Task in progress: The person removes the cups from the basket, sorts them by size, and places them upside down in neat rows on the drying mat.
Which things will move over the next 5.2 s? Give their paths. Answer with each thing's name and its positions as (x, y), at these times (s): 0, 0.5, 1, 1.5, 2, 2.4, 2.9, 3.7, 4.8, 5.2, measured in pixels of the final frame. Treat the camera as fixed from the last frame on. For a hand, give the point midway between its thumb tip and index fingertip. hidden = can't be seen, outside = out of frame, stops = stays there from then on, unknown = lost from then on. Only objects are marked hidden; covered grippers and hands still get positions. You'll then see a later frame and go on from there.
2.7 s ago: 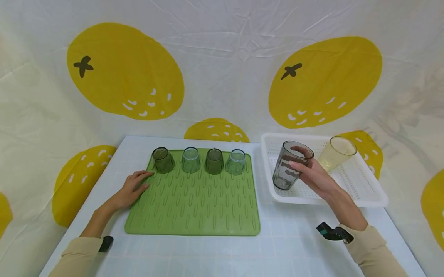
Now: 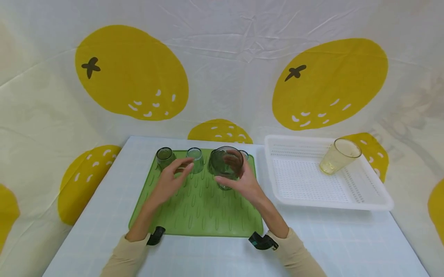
tall gray cup: (225, 166) (217, 169) (211, 171) (210, 172) (212, 173) (214, 173) (216, 172) (215, 171) (193, 179) (187, 188)
left hand: (191, 164) (202, 161) (214, 168) (209, 165) (198, 166) (198, 173) (204, 182) (197, 181) (157, 175) (152, 176)
right hand: (221, 165) (211, 168) (210, 172) (210, 184) (220, 177) (224, 171) (220, 164) (210, 164) (186, 172) (179, 184)

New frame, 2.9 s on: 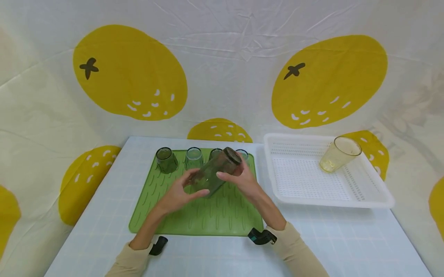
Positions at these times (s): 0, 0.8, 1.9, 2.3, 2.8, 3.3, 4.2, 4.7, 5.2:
tall gray cup: (216, 172) (214, 171) (192, 179) (186, 188) (182, 196) (183, 200) stops
left hand: (203, 182) (197, 181) (157, 175) (152, 176) stops
right hand: (220, 163) (209, 163) (186, 172) (178, 184) (174, 192) (173, 198) (183, 196) (201, 188) (228, 177)

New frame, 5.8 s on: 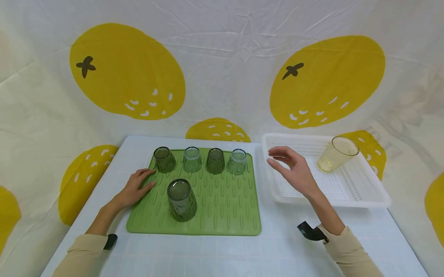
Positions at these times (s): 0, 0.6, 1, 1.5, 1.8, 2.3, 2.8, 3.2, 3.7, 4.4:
right hand: (270, 158) (313, 141) (338, 135) (352, 142) (347, 143) (348, 150) (343, 147) (338, 150) (345, 146) (340, 150)

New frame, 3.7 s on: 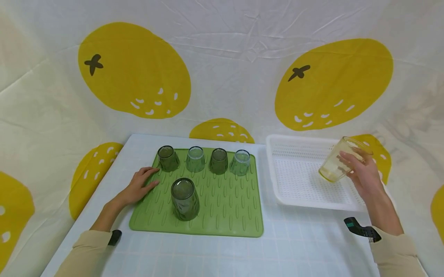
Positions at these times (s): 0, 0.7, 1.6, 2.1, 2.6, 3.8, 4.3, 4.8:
tall yellow cup: (343, 160) (340, 163) (322, 165) (309, 166) (293, 169) (255, 177) (251, 177) (243, 178)
left hand: (155, 177) (155, 176) (165, 163) (180, 157) (203, 162) (252, 179) (256, 176) (246, 170)
right hand: (350, 149) (345, 153) (322, 160) (306, 164) (288, 169) (251, 178) (250, 180) (242, 189)

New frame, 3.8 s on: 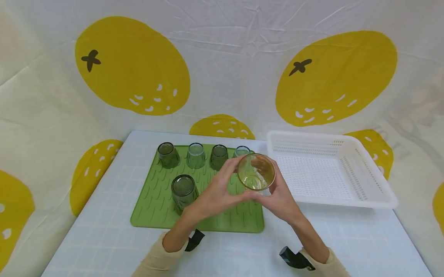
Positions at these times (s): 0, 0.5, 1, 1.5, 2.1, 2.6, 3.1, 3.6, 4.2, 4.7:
tall yellow cup: (255, 174) (251, 174) (243, 175) (248, 177) (256, 178) (253, 178) (248, 180) (243, 186) (239, 191) (238, 195)
left hand: (252, 177) (257, 173) (246, 167) (239, 170) (240, 179) (243, 186) (243, 186) (240, 190) (237, 195) (235, 198)
right hand: (252, 175) (250, 177) (242, 186) (261, 184) (271, 177) (265, 169) (253, 175) (244, 182) (238, 188) (234, 192)

